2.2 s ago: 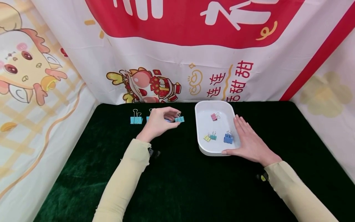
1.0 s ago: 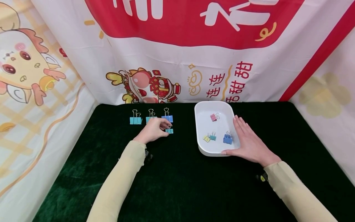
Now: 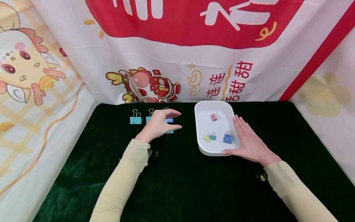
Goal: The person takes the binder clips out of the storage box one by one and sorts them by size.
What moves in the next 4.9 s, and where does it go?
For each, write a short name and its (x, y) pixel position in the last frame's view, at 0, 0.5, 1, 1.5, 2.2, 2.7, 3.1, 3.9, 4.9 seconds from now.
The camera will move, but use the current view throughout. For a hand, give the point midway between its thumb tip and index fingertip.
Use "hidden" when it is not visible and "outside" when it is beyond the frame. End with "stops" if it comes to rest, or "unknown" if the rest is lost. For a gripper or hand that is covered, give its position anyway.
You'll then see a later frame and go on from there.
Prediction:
medium blue binder clip: (227, 140) (227, 140) (227, 140) (227, 140) (228, 141) (230, 143) (226, 139) (228, 132) (221, 119)
small blue binder clip: (227, 136) (227, 136) (227, 136) (227, 136) (230, 138) (231, 140) hidden hidden (215, 130)
left hand: (178, 120) (200, 125) (220, 134) (226, 137) (224, 140) (225, 143) (223, 140) (223, 131) (216, 119)

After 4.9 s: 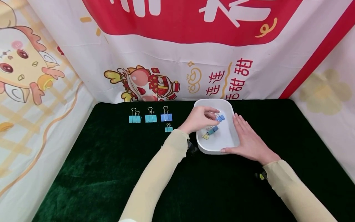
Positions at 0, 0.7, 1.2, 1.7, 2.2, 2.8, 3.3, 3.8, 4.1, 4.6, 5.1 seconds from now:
medium blue binder clip: (221, 118) (190, 111) (169, 120) (154, 128) (148, 131) stops
left hand: (216, 118) (187, 110) (166, 119) (152, 127) (145, 130) (147, 128) (156, 121) (161, 119) (173, 118) (192, 119) (205, 121)

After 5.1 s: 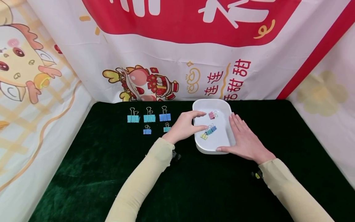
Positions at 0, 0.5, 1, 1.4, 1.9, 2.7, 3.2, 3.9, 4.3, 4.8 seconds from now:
pink binder clip: (211, 115) (211, 115) (211, 115) hidden hidden (217, 124) (219, 125) (221, 114) (208, 109) (188, 109)
left hand: (204, 121) (213, 109) (219, 104) (219, 110) (213, 115) (215, 124) (216, 126) (216, 115) (204, 110) (184, 110)

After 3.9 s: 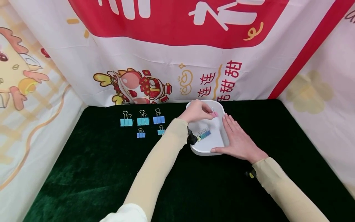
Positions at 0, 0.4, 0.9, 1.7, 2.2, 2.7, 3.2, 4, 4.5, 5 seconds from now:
pink binder clip: (214, 115) (201, 110) (181, 111) (139, 123) (122, 132) (121, 135) stops
left hand: (209, 116) (197, 111) (177, 112) (136, 124) (119, 133) (118, 135) (117, 130) (145, 121) (170, 123) (193, 129)

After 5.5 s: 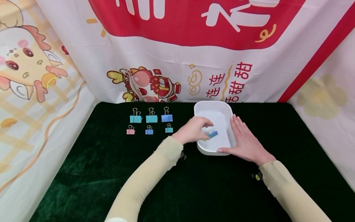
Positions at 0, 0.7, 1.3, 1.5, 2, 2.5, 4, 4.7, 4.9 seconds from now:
small yellow binder clip: hidden hidden hidden hidden (208, 129) (191, 123) (169, 142) stops
left hand: (208, 132) (205, 135) (204, 134) (203, 135) (206, 129) (189, 122) (170, 139) (180, 127) (188, 124)

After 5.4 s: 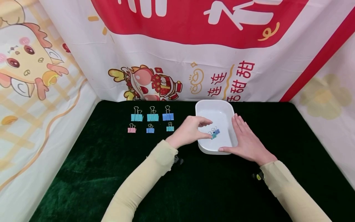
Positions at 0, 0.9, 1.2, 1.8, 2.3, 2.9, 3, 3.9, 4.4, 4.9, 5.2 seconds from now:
small teal binder clip: (214, 136) (215, 136) (216, 136) (218, 136) (221, 136) (202, 123) (193, 123) (148, 142) stops
left hand: (209, 130) (211, 135) (210, 138) (213, 141) (218, 137) (201, 125) (193, 124) (149, 143) (160, 133) (198, 127) (212, 127)

